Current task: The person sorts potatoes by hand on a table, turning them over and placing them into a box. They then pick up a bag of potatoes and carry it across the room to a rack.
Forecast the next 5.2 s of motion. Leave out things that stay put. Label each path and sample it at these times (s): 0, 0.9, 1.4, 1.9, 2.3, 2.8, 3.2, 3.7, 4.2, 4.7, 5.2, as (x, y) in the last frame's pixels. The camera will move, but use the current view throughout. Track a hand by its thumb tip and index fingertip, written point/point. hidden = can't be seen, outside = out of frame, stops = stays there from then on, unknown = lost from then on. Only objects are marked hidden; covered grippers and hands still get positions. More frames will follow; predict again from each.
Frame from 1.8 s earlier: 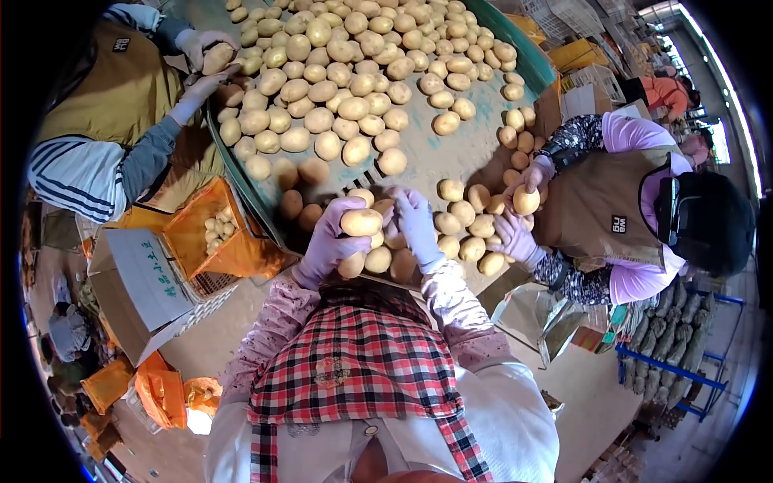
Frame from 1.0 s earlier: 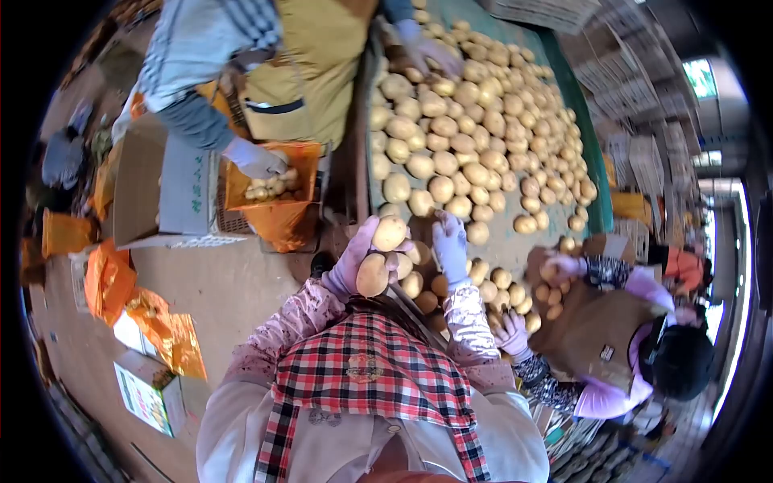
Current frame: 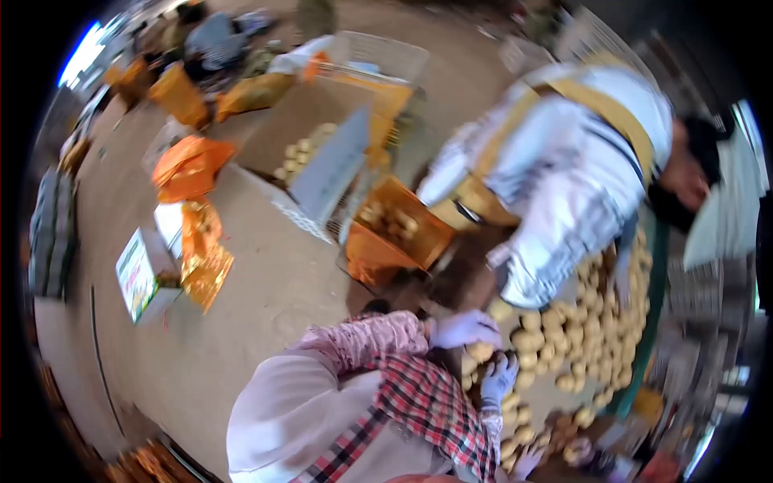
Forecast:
round yellow potato: hidden hidden hidden hidden hidden hidden hidden hidden (554, 388) (514, 378) (513, 379)
yellow potato: hidden hidden hidden hidden hidden (536, 416) (503, 418) (492, 368) hidden hidden hidden
left hand: (492, 342)/(497, 342) (492, 384)/(493, 374) (486, 382)/(501, 358) (481, 401)/(481, 394) (502, 383)/(515, 366) (510, 405)/(514, 400) (513, 412)/(516, 410) (508, 362)/(503, 369) (521, 381)/(517, 387) (516, 375)/(517, 377) (515, 369)/(514, 376)
right hand: (491, 361)/(498, 351) (548, 379)/(552, 376) (493, 412)/(503, 406) (524, 341)/(537, 332) (525, 396)/(533, 389) (532, 422)/(544, 410) (527, 415)/(520, 412) (537, 406)/(545, 405) (563, 393)/(563, 376) (540, 354)/(549, 357) (577, 353)/(578, 354)

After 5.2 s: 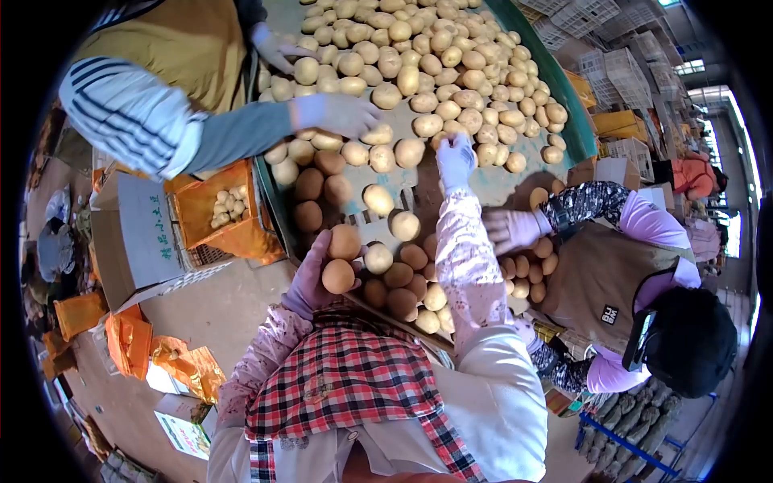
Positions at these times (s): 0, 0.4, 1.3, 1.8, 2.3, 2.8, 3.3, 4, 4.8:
round yellow potato: (338, 277) (333, 278) (117, 277) hidden hidden hidden hidden hidden hidden
round yellow potato: (344, 243) (322, 243) (103, 272) hidden hidden hidden hidden hidden hidden
pair of yellow potatoes: hidden hidden (293, 228) (263, 240) hidden hidden hidden hidden hidden
handful of small potatoes: hidden hidden hidden hidden hidden hidden hidden (389, 273) (360, 275)
left hand: (322, 236)/(352, 236) (305, 247)/(330, 230) (99, 281)/(106, 265) (232, 234)/(246, 205) (317, 197)/(328, 200) (357, 242)/(351, 215) (356, 245)/(360, 238) (388, 244)/(404, 248) (348, 259)/(363, 236)
right hand: (444, 136)/(449, 135) (428, 157)/(438, 142) (301, 204)/(277, 196) (254, 245)/(251, 211) (395, 234)/(396, 231) (392, 169)/(390, 155) (373, 187)/(369, 170) (404, 266)/(391, 240) (405, 251)/(368, 245)

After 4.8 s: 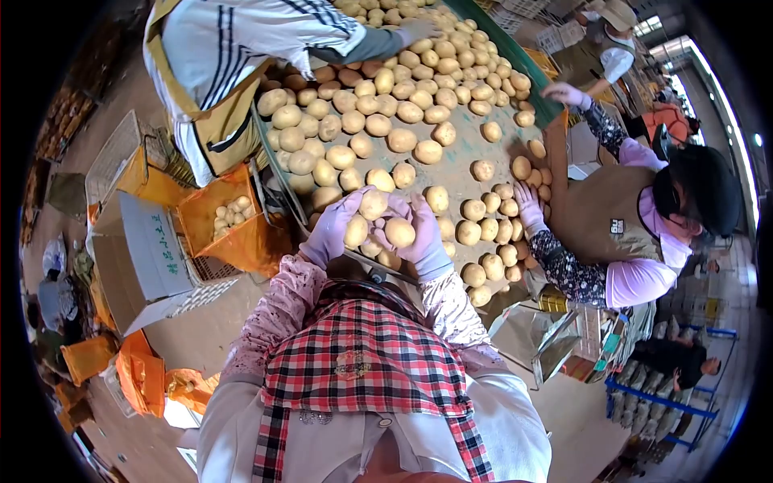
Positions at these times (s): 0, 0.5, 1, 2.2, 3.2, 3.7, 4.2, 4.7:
handful of small potatoes: (377, 223) (305, 222) (226, 240) (377, 263) (385, 322) (387, 283) hidden hidden
left hand: (364, 209)/(373, 190) (301, 252)/(285, 197) (212, 260)/(207, 244) (369, 235)/(387, 226) (358, 231)/(357, 226) (348, 239)/(359, 229) (326, 217)/(337, 204) (375, 257)/(373, 255)
right hand: (414, 192)/(380, 196) (328, 204)/(303, 190) (218, 209)/(216, 202) (400, 244)/(364, 246) (393, 320)/(389, 315) (385, 279)/(391, 277) (380, 246)/(379, 243) (452, 295)/(464, 287)

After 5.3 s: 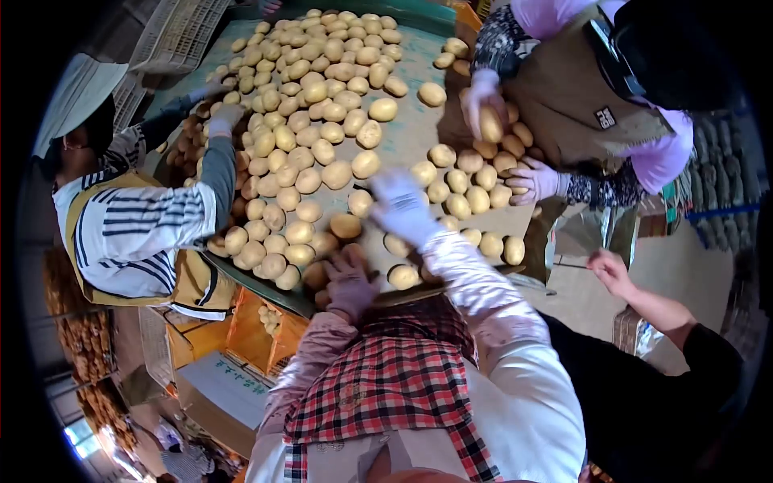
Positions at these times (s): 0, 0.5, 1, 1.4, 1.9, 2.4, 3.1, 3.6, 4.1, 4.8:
large oval potato: hidden (367, 163) (393, 195) (426, 235) (429, 254) (419, 259) (339, 287) (319, 305) (306, 329) (339, 324)
large oval potato: hidden hidden hidden hidden hidden (503, 210) (335, 253) (309, 275) (294, 299) (329, 294)
left hand: (379, 279)/(351, 250) (320, 246)/(300, 229) (377, 224)/(380, 205) (407, 211)/(440, 212) (420, 235)/(451, 240) (428, 257)/(432, 238) (308, 257)/(344, 244) (285, 279)/(315, 261) (269, 306)/(302, 284) (301, 297)/(337, 283)
right hand: (377, 205)/(378, 186) (358, 141)/(367, 120) (397, 196)/(389, 176) (482, 236)/(469, 230) (495, 206)/(510, 189) (522, 211)/(496, 208) (434, 269)/(430, 241) (408, 253)/(395, 228) (430, 259)/(426, 240) (423, 217)/(429, 186)

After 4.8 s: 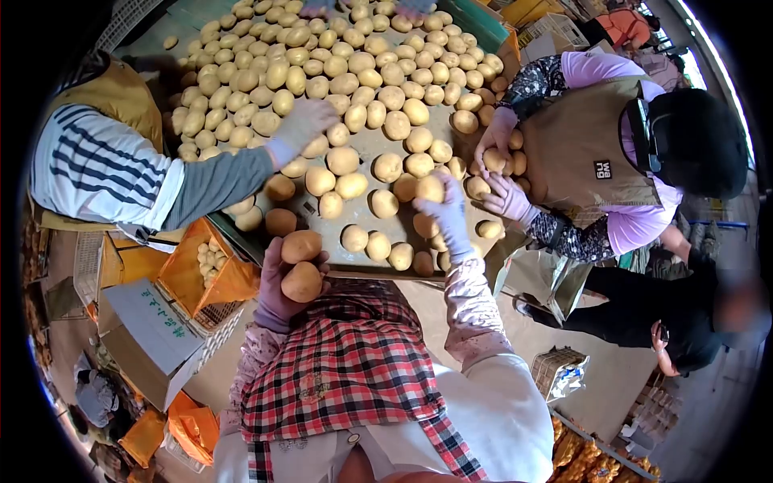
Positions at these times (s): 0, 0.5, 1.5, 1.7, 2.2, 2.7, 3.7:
large oval potato: (302, 283) (325, 256) hidden hidden hidden hidden hidden
large oval potato: (301, 246) (322, 220) hidden hidden hidden hidden hidden
yellow potato: (430, 190) (359, 236) hidden hidden hidden hidden hidden
round tan potato: hidden hidden hidden hidden hidden (338, 177) (328, 206)
left hand: (272, 241)/(312, 238) (353, 263)/(304, 212) (249, 238)/(255, 222) (291, 207)/(277, 188) (300, 153)/(273, 135) (350, 184)/(334, 165) (330, 196)/(323, 182)
right hand: (416, 203)/(431, 176) (355, 228)/(358, 207) (371, 182)/(369, 168) (325, 182)/(320, 151) (391, 167)/(396, 148) (372, 88)/(384, 64) (375, 117)/(367, 114)

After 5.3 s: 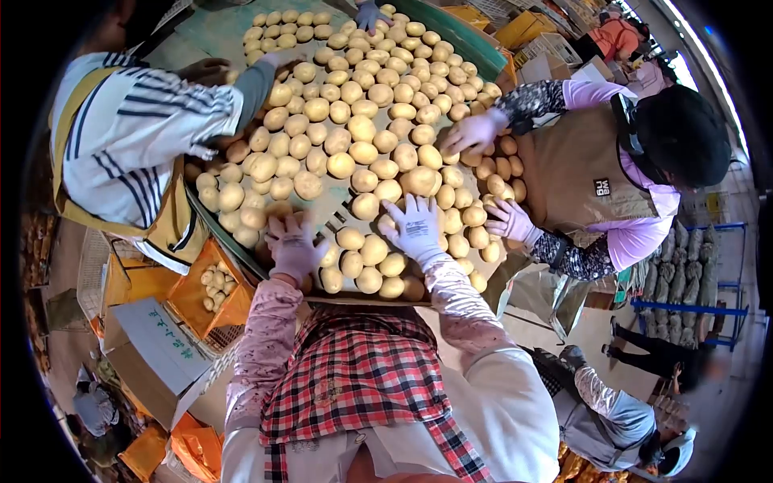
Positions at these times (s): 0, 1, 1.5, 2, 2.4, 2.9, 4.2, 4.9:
oval yellow potato: hidden hidden hidden hidden hidden hidden (413, 282) (418, 263)
left hand: (321, 243)/(306, 214) (284, 250)/(308, 242) (279, 246)/(276, 226) (396, 276)/(380, 242) (359, 243)/(357, 230) (384, 289)/(367, 250) (419, 279)/(415, 279) (412, 243)/(422, 254)
right hand: (384, 224)/(388, 199) (387, 217)/(383, 212) (329, 257)/(327, 231) (417, 211)/(421, 199) (409, 235)/(414, 204) (458, 278)/(465, 248) (466, 285)/(472, 274) (479, 250)/(461, 248)

